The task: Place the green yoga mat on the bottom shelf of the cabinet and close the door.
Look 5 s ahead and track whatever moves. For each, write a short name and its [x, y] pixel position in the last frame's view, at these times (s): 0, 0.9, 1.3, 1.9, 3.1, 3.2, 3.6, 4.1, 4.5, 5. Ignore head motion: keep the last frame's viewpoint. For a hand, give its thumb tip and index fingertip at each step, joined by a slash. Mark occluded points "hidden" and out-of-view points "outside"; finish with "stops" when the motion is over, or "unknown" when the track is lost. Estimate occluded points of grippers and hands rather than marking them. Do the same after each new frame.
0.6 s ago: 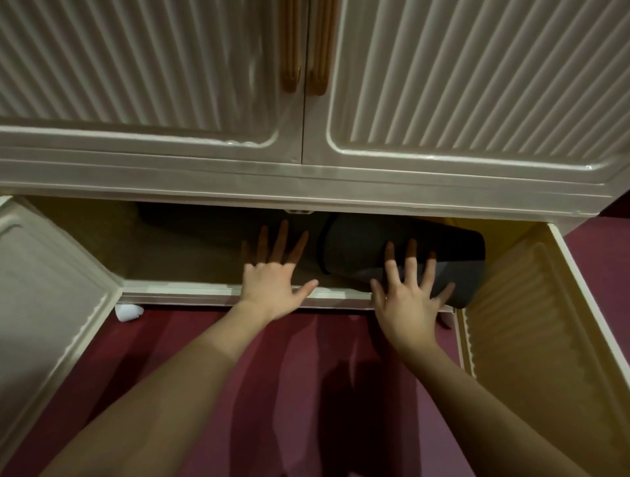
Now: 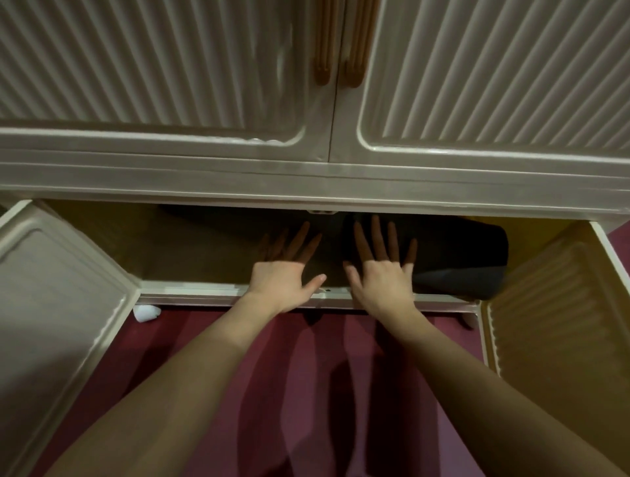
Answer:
dark rolled yoga mat: [346, 239] [340, 240] [342, 240] [324, 247] [314, 250] [317, 252] [311, 254] [316, 253] [323, 250] [316, 251]
left hand: [326, 271]/[320, 229] [316, 253]/[296, 209] [320, 259]/[298, 213] [271, 270]/[259, 222] [241, 255]/[216, 212] [239, 262]/[212, 220] [235, 273]/[213, 226] [253, 259]/[220, 221] [251, 245]/[224, 209] [258, 287]/[229, 253]
right hand: [347, 261]/[358, 221] [395, 290]/[411, 263] [388, 285]/[402, 263] [310, 266]/[318, 233] [285, 273]/[293, 244] [270, 266]/[278, 233] [265, 289]/[270, 251] [368, 291]/[394, 257] [367, 278]/[387, 245] [373, 288]/[391, 262]

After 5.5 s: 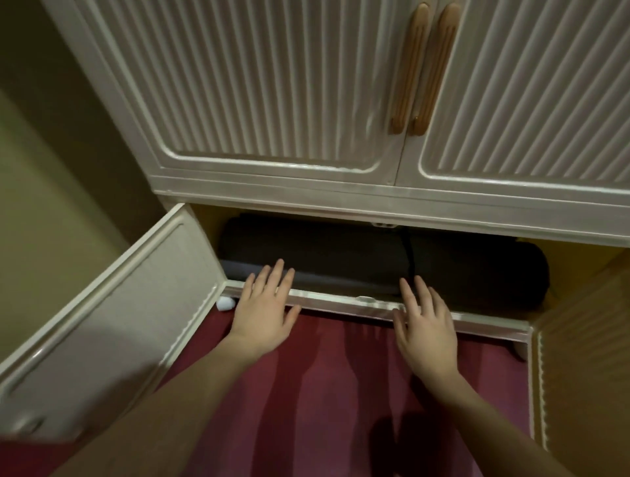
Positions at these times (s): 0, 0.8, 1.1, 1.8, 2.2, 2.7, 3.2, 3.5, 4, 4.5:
white ribbed cabinet door: [128, 320] [179, 335] [270, 309] [288, 260] [268, 251] stops
white ribbed cabinet door: [589, 369] [589, 369] [589, 369] [589, 369] [589, 369] [621, 427] [496, 337] [497, 278] [497, 274] outside
left hand: [301, 301]/[292, 265] [144, 305]/[147, 259] [232, 297]/[245, 242] [304, 281]/[298, 248] [400, 290]/[392, 262] outside [481, 324]/[486, 280] [402, 279]/[408, 248] [402, 283]/[409, 238] unknown
right hand: [397, 311]/[403, 289] [184, 301]/[180, 254] [283, 322]/[270, 283] [350, 274]/[361, 239] [479, 285]/[497, 254] outside [538, 304]/[554, 273] [465, 292]/[469, 252] [450, 301]/[453, 258] outside

